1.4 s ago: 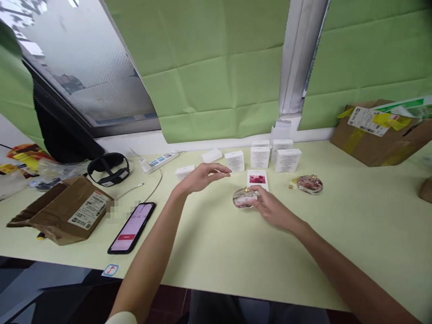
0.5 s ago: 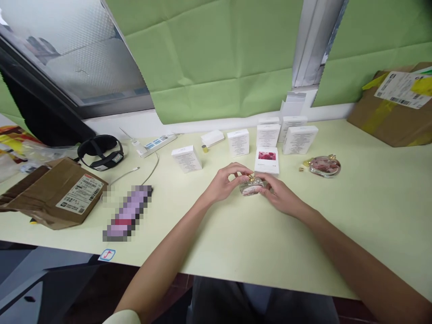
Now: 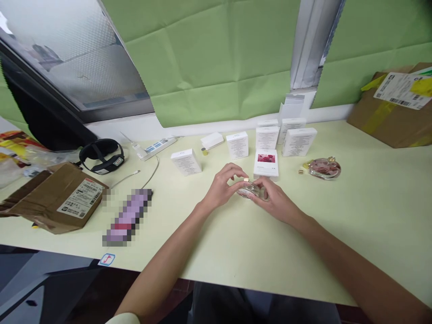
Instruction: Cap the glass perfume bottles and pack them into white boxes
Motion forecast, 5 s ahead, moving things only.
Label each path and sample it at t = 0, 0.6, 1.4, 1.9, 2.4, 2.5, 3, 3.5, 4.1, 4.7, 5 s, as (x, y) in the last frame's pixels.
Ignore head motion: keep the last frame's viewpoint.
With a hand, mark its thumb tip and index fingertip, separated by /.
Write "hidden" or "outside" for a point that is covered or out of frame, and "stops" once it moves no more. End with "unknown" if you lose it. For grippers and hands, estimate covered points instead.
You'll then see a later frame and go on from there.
gold perfume cap: (306, 166) (306, 166) (306, 166) (306, 166) (306, 166) (306, 166) (306, 166) (314, 156) (258, 167) (247, 183) (248, 183)
left hand: (249, 184)/(248, 179) (248, 185)/(249, 178) (249, 194)/(254, 174) (245, 192)/(254, 177) (235, 182)/(238, 166) (226, 174)/(231, 165) (226, 171)/(232, 173) (246, 199)/(245, 188) (249, 198)/(248, 190) stops
right hand: (251, 195)/(252, 190) (251, 197)/(253, 192) (252, 195)/(243, 182) (254, 194)/(244, 184) (252, 200)/(245, 179) (258, 193)/(257, 168) (327, 151)/(314, 146) (323, 147)/(324, 146) (258, 174)/(253, 161) (250, 199)/(242, 179) (251, 199)/(243, 176)

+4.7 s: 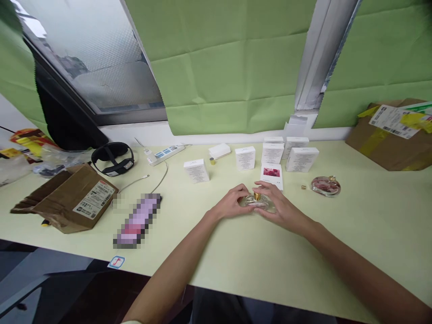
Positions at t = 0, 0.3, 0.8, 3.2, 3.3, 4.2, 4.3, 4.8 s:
round glass perfume bottle: (257, 202) (256, 202) (302, 196) (284, 158) (279, 161) (282, 164) (295, 156) (357, 156)
gold perfume cap: (257, 195) (258, 195) (316, 183) (294, 141) (286, 145) (283, 148) (303, 138) (367, 144)
white perfume box with pink picture: (271, 176) (271, 176) (274, 175) (271, 183) (272, 184) (272, 187) (269, 186) (256, 197)
left hand: (255, 209)/(256, 202) (257, 208)/(255, 204) (286, 180)/(267, 167) (262, 185)/(257, 172) (263, 186)/(258, 172) (263, 183)/(258, 175) (260, 182)/(254, 174) (236, 165)/(234, 158)
right hand: (259, 210)/(251, 191) (260, 210)/(253, 188) (307, 198)/(303, 188) (287, 162)/(281, 152) (282, 165)/(277, 155) (284, 165)/(278, 159) (297, 156)/(291, 152) (353, 159)/(364, 154)

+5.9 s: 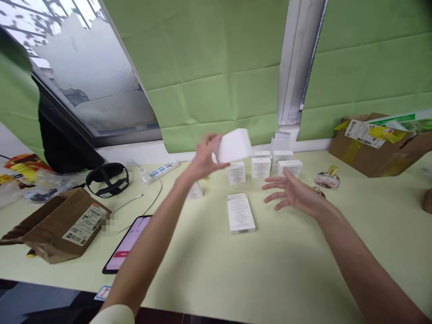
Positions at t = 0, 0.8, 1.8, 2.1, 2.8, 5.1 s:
white perfume box with pink picture: (240, 213) (240, 213) (244, 217) (254, 212) (254, 214) (248, 211)
white cardboard box insert: (233, 146) (256, 198) (267, 184) (271, 179) (259, 187) (267, 174)
left hand: (230, 166)/(224, 136) (245, 198)/(245, 186) (239, 210)/(236, 206) (252, 210)/(252, 199) (251, 206)/(249, 191) (249, 205)/(246, 190)
right hand: (283, 170)/(266, 180) (263, 195)/(262, 187) (271, 190)/(270, 182) (273, 190)/(274, 175) (264, 195)/(266, 189) (274, 173)/(271, 159)

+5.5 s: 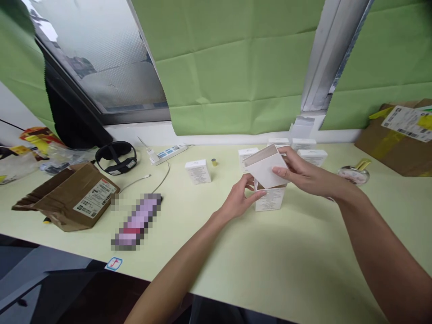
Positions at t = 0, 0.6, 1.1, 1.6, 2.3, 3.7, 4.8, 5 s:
white perfume box with pink picture: (270, 198) (268, 199) (268, 197) (266, 196) (267, 194) (267, 194) (260, 195) (261, 196)
white cardboard box insert: (267, 168) (264, 172) (265, 169) (266, 168) (269, 178) (267, 180) (258, 179) (259, 180)
left hand: (264, 192)/(260, 180) (263, 190)/(258, 176) (263, 190)/(257, 175) (262, 189)/(256, 174) (263, 191)/(260, 175) (263, 186)/(260, 177) (252, 180)/(252, 172) (252, 180)/(252, 172)
right hand: (275, 170)/(267, 158) (272, 178)/(266, 174) (274, 172)/(269, 166) (275, 173)/(268, 165) (278, 172)/(272, 172) (268, 183)/(265, 183) (262, 176)/(264, 182) (262, 174)/(263, 180)

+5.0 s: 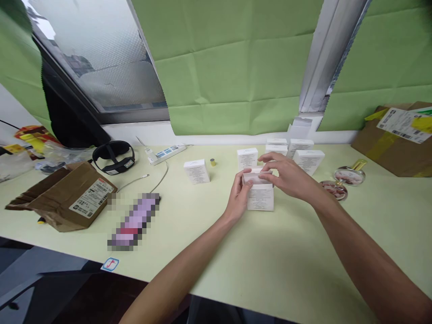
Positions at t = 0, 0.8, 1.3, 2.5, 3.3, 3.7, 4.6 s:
left hand: (251, 180)/(252, 171) (251, 182)/(249, 171) (252, 183)/(250, 170) (266, 197)/(259, 173) (261, 193)/(260, 186) (259, 190)/(256, 178) (260, 192)/(257, 171)
right hand: (262, 174)/(263, 180) (257, 175)/(261, 183) (259, 176)/(262, 181) (270, 176)/(269, 183) (267, 174)/(269, 166) (416, 134)/(418, 130) unknown

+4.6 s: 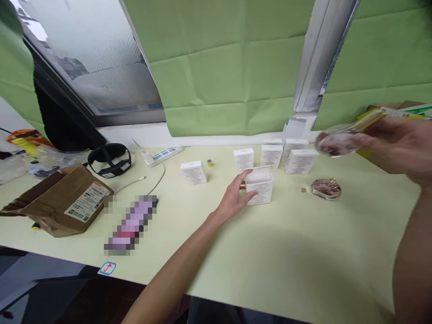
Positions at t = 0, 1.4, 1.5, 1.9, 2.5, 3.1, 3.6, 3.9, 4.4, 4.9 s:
gold perfume cap: hidden (256, 173) (256, 173) (257, 177) (260, 182) (259, 182) hidden hidden hidden hidden
left hand: (256, 192)/(253, 172) (255, 188)/(254, 181) (255, 188)/(254, 181) (255, 188)/(253, 176) (254, 189)/(259, 180) (254, 188)/(254, 173) (253, 188)/(256, 184) (252, 186)/(255, 186) (252, 185)/(252, 178) (252, 186)/(259, 184)

